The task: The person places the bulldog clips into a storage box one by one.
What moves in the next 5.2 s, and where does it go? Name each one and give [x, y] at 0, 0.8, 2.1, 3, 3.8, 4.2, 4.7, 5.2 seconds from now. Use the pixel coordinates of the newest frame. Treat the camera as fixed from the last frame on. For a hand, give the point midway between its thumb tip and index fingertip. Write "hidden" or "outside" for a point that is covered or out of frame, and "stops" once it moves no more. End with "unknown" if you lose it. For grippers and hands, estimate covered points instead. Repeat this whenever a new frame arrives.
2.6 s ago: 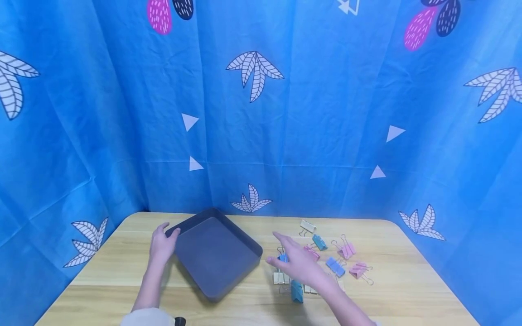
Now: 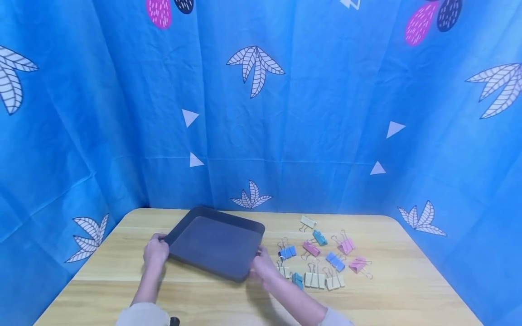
dark gray storage tray: [214, 243] [216, 241] [218, 242] [226, 243] stops
left hand: [157, 240] [159, 241] [162, 246] [171, 248] [177, 250] [177, 250] [176, 256] [177, 256]
right hand: [249, 256] [253, 256] [258, 251] [271, 250] [269, 242] [273, 242] [277, 239] [282, 237]

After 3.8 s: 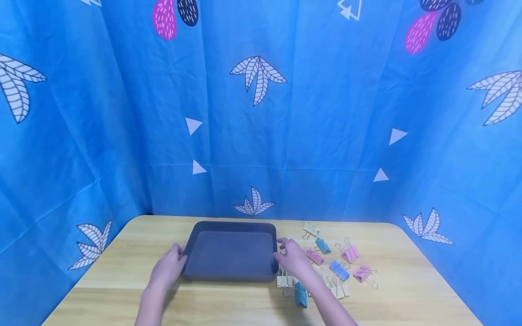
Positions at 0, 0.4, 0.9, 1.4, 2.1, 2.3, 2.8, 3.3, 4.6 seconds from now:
right hand: [272, 249] [276, 248] [280, 245] [285, 243] [286, 244] [287, 247] [291, 276] [291, 286] [295, 293]

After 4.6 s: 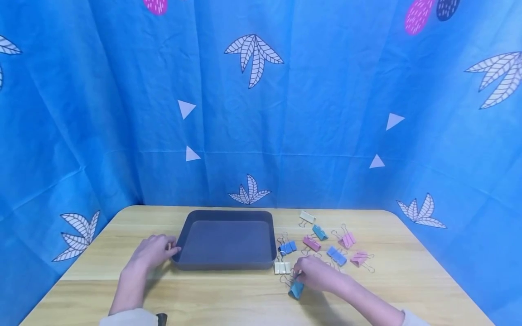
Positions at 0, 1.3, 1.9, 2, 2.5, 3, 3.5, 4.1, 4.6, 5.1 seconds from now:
teal bulldog clip: [296, 289] [292, 289] [291, 283] [290, 282] [287, 270] [280, 256] [271, 250] [264, 246] [259, 249] [254, 255]
right hand: [294, 281] [292, 284] [291, 277] [290, 276] [288, 266] [281, 252] [274, 246] [265, 241] [259, 244] [255, 250]

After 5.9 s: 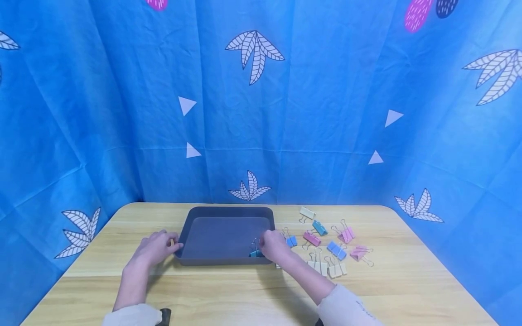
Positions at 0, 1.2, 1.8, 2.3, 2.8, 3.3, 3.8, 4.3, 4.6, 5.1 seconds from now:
pale yellow bulldog clip: [283, 263] [283, 263] [283, 263] [283, 263] [283, 263] [283, 263] [285, 262] [286, 261] [286, 256] [283, 250]
right hand: [260, 247] [277, 238] [282, 254] [282, 256] [284, 261] [282, 259] [284, 257] [284, 256] [285, 251] [282, 246]

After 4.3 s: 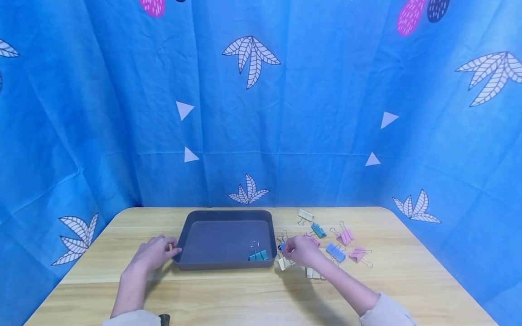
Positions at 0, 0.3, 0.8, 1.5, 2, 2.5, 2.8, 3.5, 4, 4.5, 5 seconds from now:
pale yellow bulldog clip: [285, 263] [285, 258] [282, 252] [272, 247] [265, 245] [259, 244] [256, 243] [244, 246] [237, 251] [232, 257] [232, 258]
right hand: [283, 259] [284, 254] [281, 248] [272, 243] [264, 240] [257, 239] [254, 238] [242, 240] [236, 245] [233, 253] [233, 253]

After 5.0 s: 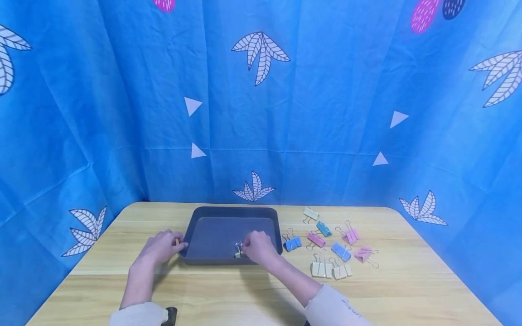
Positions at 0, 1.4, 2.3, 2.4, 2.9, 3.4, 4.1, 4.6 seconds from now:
right hand: [239, 250] [275, 238] [310, 235] [316, 238] [324, 256] [327, 261] [322, 263] [321, 260]

